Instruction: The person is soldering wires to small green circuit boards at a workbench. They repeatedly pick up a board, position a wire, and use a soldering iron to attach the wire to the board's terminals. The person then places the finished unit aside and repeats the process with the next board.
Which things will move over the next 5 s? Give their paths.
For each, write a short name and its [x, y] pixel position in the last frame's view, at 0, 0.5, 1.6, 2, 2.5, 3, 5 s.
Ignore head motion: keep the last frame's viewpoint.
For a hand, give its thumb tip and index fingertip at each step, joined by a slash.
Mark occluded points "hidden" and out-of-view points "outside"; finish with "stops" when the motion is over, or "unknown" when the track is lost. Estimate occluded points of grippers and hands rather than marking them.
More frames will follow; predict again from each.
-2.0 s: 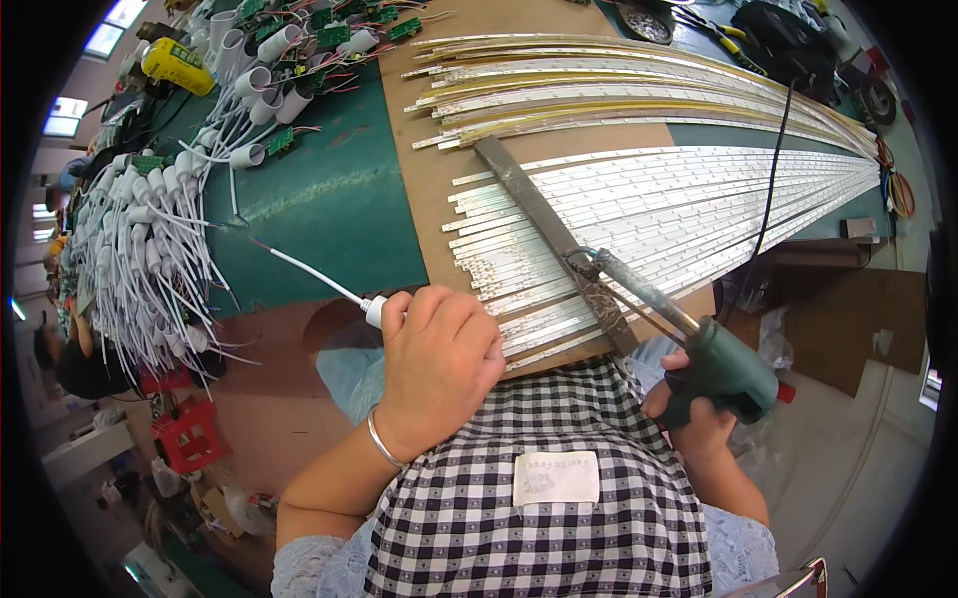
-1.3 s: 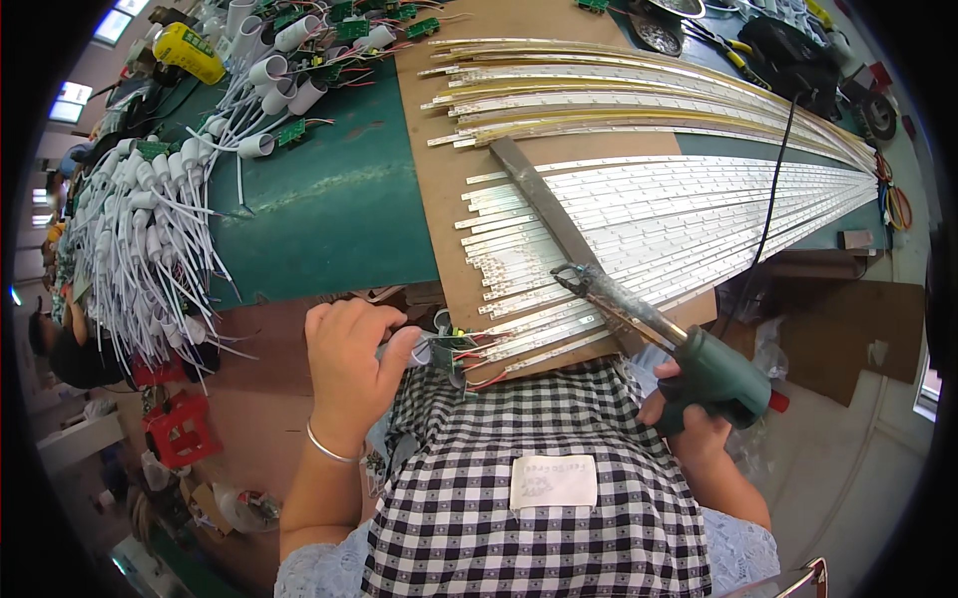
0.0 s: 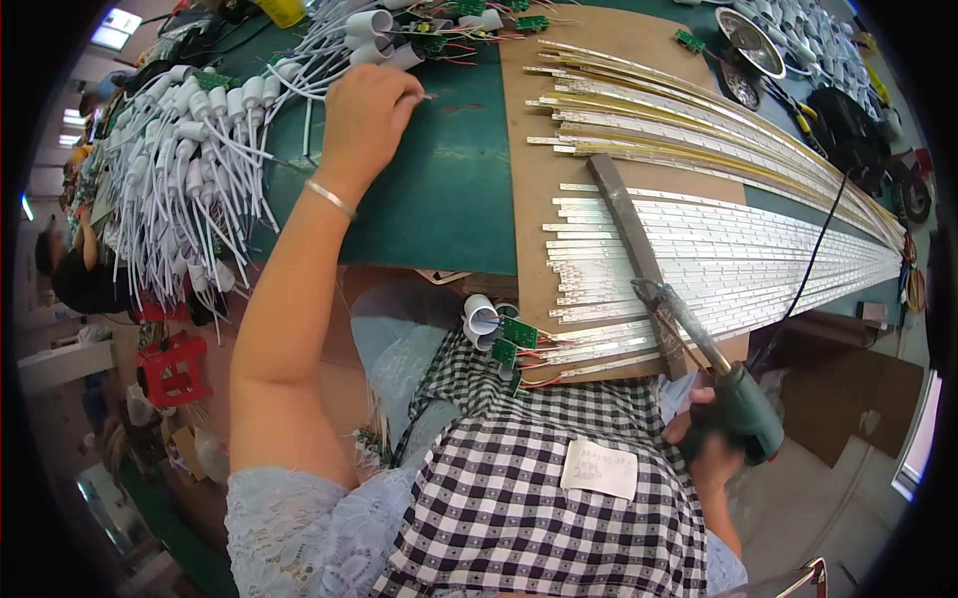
green soldering gun: [741, 407] [723, 408] [710, 408] [710, 402] [706, 404] [693, 418] [676, 419]
white cabled cap with circuit board: [347, 96] [457, 254] [412, 301] [406, 312] [451, 320] [478, 318] [492, 290]
left hand: [416, 102]/[417, 95] [538, 315]/[544, 309] [510, 317]/[504, 310] [492, 324]/[485, 316] [505, 321]/[503, 312] [520, 329]/[532, 324] [525, 324]/[522, 323]
right hand: [702, 435]/[704, 387] [696, 434]/[689, 386] [684, 436]/[667, 390] [680, 434]/[663, 386] [679, 435]/[662, 387] [662, 438]/[658, 408] [648, 431]/[644, 413]

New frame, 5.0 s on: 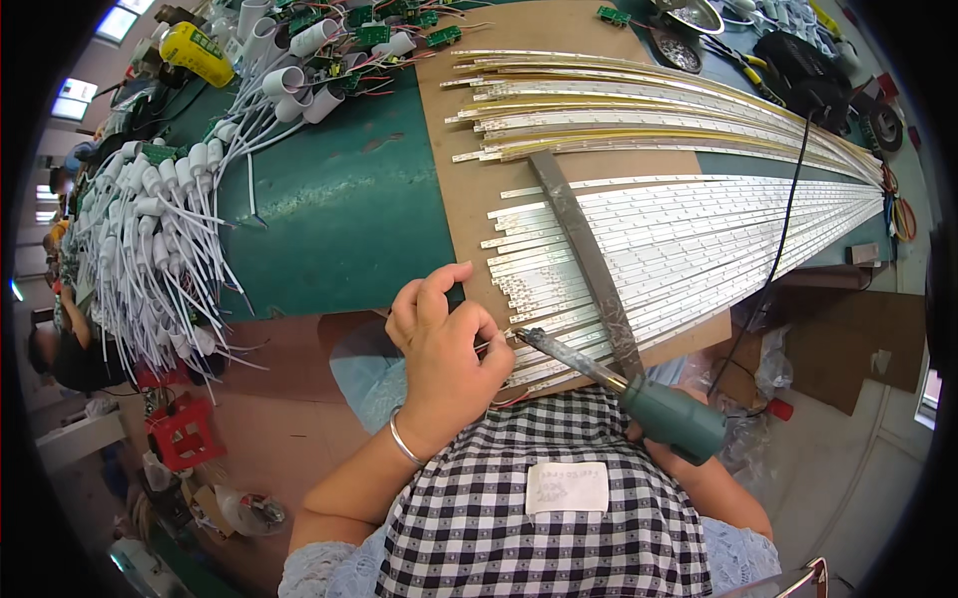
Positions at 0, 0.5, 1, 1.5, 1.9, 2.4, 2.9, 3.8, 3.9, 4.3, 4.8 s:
green soldering gun: [665, 413] [658, 412] [671, 418] [659, 417] [658, 416] [674, 412] [657, 293] [647, 307] stops
white cabled cap with circuit board: [446, 317] [445, 318] [447, 318] [447, 317] [447, 317] [448, 317] [446, 317] [447, 322] [446, 323] [447, 338] [447, 338]
right hand: [637, 430]/[629, 412] [634, 423]/[629, 418] [641, 423]/[636, 410] [635, 436]/[631, 413] [635, 432]/[629, 417] [645, 437]/[637, 392] [633, 364]/[612, 274] [597, 376]/[596, 281] stops

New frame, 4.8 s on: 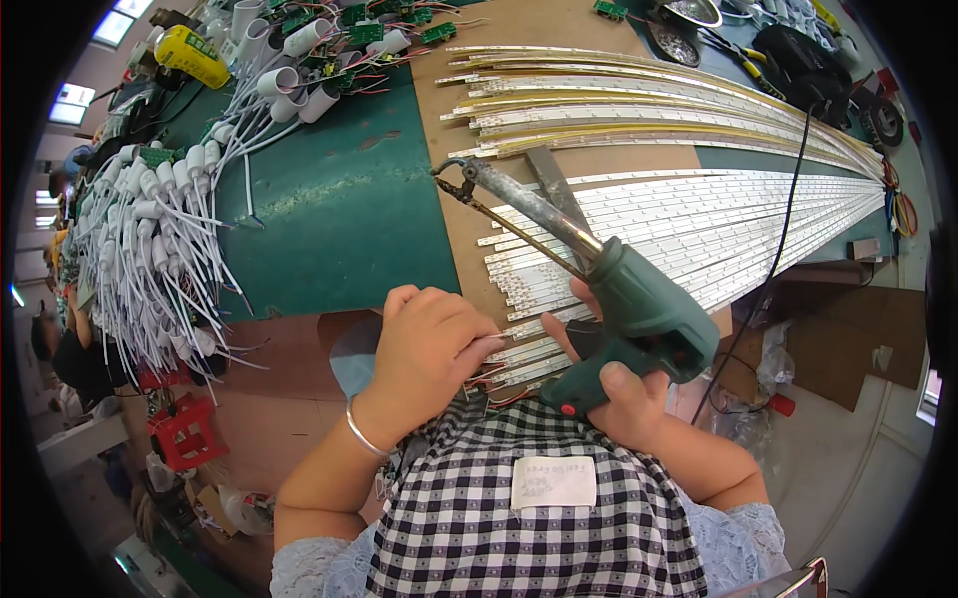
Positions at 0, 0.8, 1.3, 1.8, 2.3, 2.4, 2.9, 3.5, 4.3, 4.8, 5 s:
green soldering gun: [644, 303] [638, 306] [699, 412] [669, 415] [685, 416] [688, 413] [697, 403] [703, 394] [719, 391] stops
white cabled cap with circuit board: hidden hidden hidden hidden hidden hidden hidden hidden [320, 98] [351, 186] [346, 174]
white cabled cap with circuit board: [317, 103] [317, 103] [317, 103] [317, 103] [317, 103] [317, 103] [317, 103] [317, 103] [321, 131] [323, 148] [316, 147]
left hand: [487, 342]/[488, 331] [493, 340]/[488, 338] [492, 338]/[488, 338] [491, 338]/[488, 337] [492, 337]/[489, 338] [491, 336]/[488, 337] [488, 337]/[485, 338] [491, 330]/[484, 329] [369, 103]/[368, 97] [405, 193]/[403, 171] [399, 190]/[402, 169]
right hand: [593, 375]/[601, 276] [587, 378]/[596, 280] [663, 429]/[651, 393] [638, 434]/[628, 418] [649, 429]/[640, 401] [651, 429]/[644, 395] [657, 428]/[657, 394] [665, 425]/[661, 381] [683, 423]/[672, 371] stops

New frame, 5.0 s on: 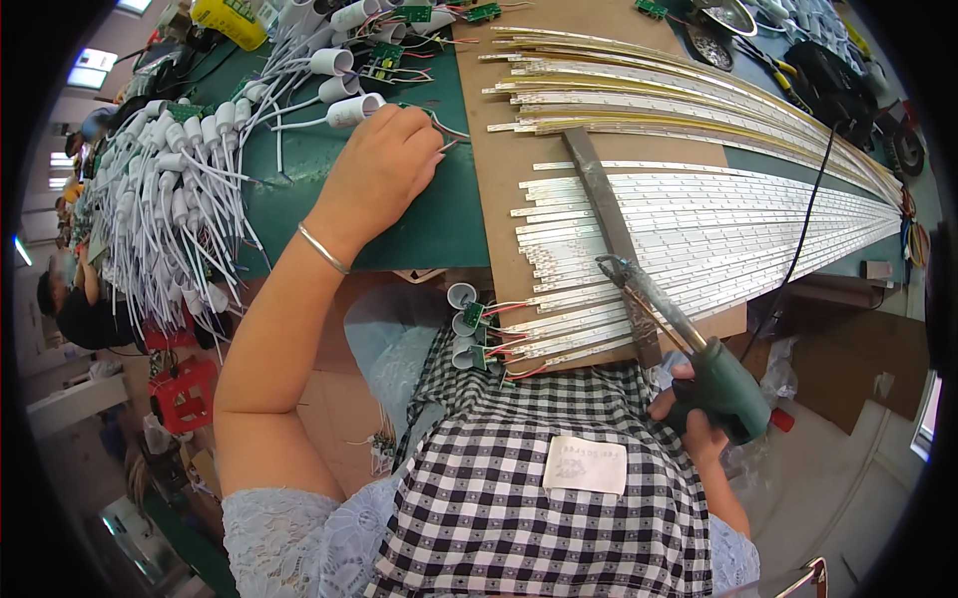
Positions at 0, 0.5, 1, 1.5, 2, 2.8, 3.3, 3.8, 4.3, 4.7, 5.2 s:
green soldering gun: [723, 386] [720, 384] [710, 388] [704, 398] [696, 403] [691, 405] [681, 404] [676, 402] [681, 405] [679, 403] [702, 400]
white cabled cap with circuit board: [382, 138] outside [443, 240] [424, 231] [426, 229] [431, 226] [433, 224] stops
left hand: [433, 158]/[438, 138] outside [517, 326]/[524, 315] [510, 315]/[507, 310] [515, 312]/[514, 309] [516, 312]/[517, 308] stops
right hand: [690, 411]/[677, 364] [683, 412]/[672, 364] [674, 416]/[665, 367] [672, 428]/[661, 380] [663, 430]/[657, 384] [655, 422]/[650, 402] [647, 418]/[642, 401] [652, 421]/[642, 401] [656, 421]/[650, 403] [653, 421]/[645, 399] [672, 427]/[662, 379]

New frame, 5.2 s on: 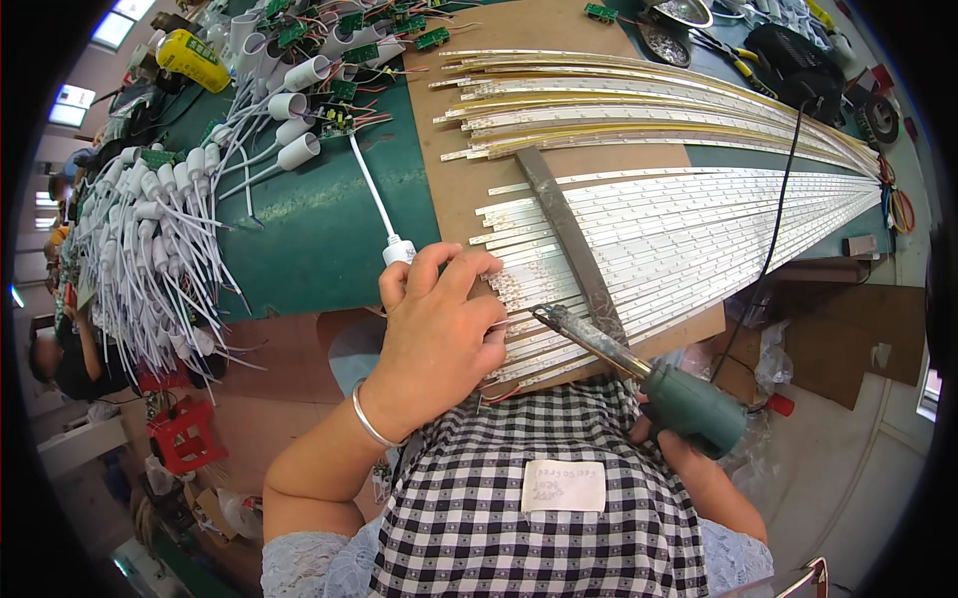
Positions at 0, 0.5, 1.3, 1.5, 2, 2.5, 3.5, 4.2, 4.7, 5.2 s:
green soldering gun: [686, 404] [682, 404] [673, 412] [668, 412] [682, 405] [683, 404] [682, 401] [630, 285] [720, 335] [672, 416]
right hand: [657, 434]/[643, 387] [655, 436]/[640, 386] [638, 435]/[632, 420] [638, 435]/[630, 411] [652, 441]/[639, 394] [655, 436]/[639, 387] [644, 436]/[646, 389] [586, 359]/[586, 274] [677, 396]/[651, 317] [643, 426]/[636, 412]

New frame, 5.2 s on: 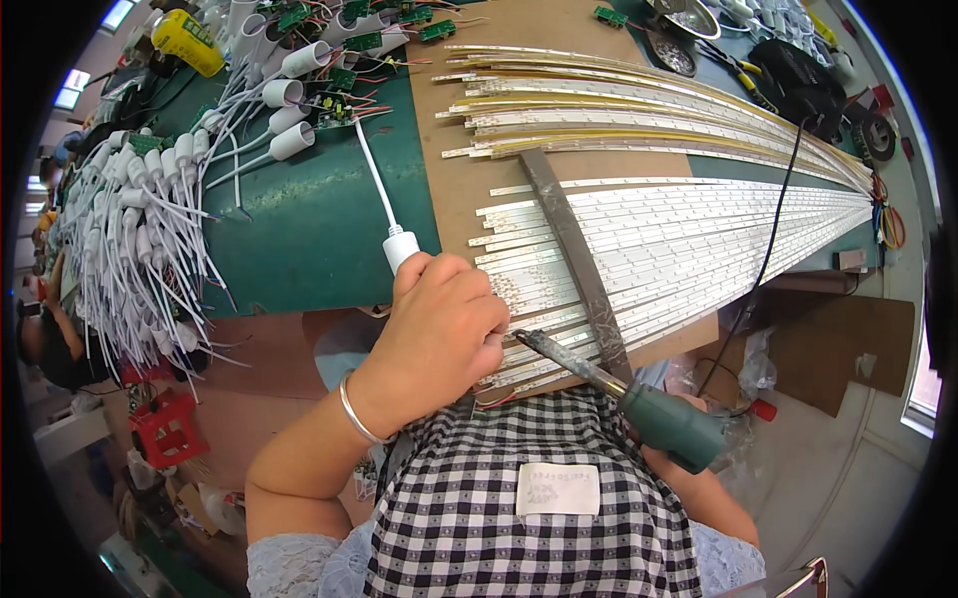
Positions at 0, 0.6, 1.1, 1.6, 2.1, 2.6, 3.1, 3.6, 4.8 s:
green soldering gun: [665, 423] [693, 417] [689, 409] [688, 407] [694, 408] [699, 402] [698, 399] [706, 384] [703, 387]
white cabled cap with circuit board: [401, 250] [404, 247] [404, 246] [397, 247] [402, 253] [382, 315] [370, 317] [409, 346] [409, 346]
white cabled cap with circuit board: [292, 141] [292, 141] [292, 141] [292, 141] [292, 141] [292, 141] [292, 141] [292, 141] [308, 200]
left hand: [491, 337]/[492, 334] [492, 336]/[494, 332] [492, 336]/[493, 332] [489, 333]/[489, 331] [435, 315]/[470, 294] [360, 319]/[381, 288] [477, 334]/[476, 317] [372, 302]/[352, 273] [394, 222]/[404, 208]
right hand: [636, 432]/[629, 418] [647, 429]/[639, 416] [658, 443]/[641, 390] [652, 440]/[641, 391] [657, 436]/[652, 390] [666, 433]/[653, 379] [667, 429]/[647, 381] [681, 415]/[662, 369] [671, 414]/[656, 370]

